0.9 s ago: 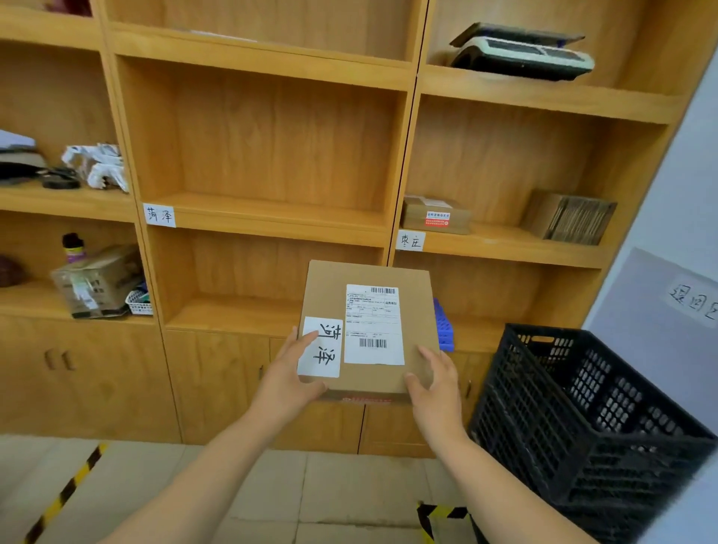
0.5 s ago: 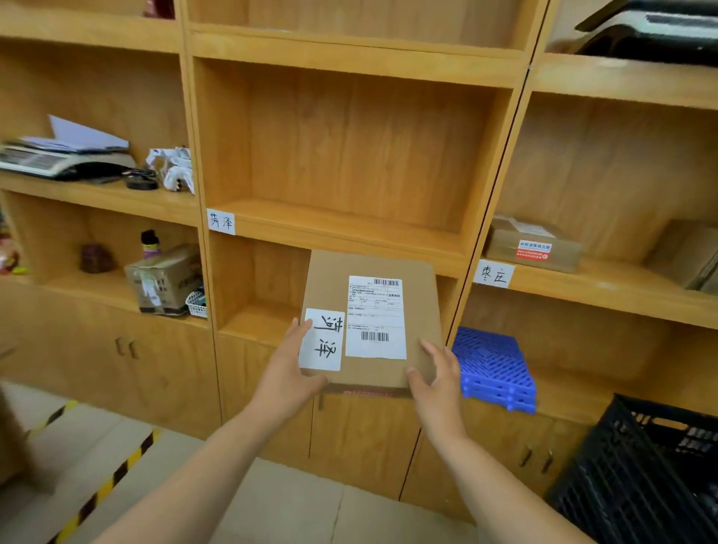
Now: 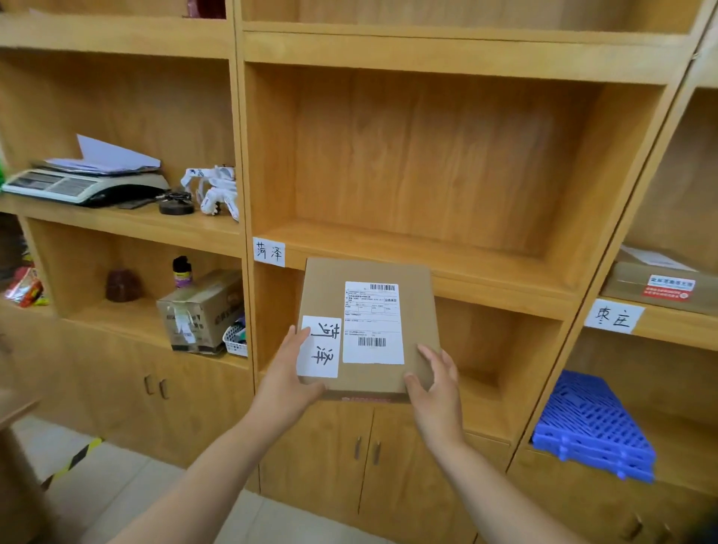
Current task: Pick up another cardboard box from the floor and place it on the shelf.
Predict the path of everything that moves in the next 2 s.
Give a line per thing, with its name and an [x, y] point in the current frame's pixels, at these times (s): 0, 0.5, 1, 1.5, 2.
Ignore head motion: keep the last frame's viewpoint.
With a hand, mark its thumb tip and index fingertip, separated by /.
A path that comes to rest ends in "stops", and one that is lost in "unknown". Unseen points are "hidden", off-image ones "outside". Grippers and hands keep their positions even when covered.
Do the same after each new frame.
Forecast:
cardboard box with white labels: [368, 329] [299, 253] [299, 204] stops
left hand: [326, 383]/[306, 323] [264, 295]/[250, 253] [274, 237]/[261, 203] [277, 214]/[274, 196] [270, 210]/[277, 200]
right hand: [407, 373]/[416, 344] [328, 295]/[335, 276] [318, 233]/[328, 219] [315, 220]/[326, 209] [314, 216]/[325, 207]

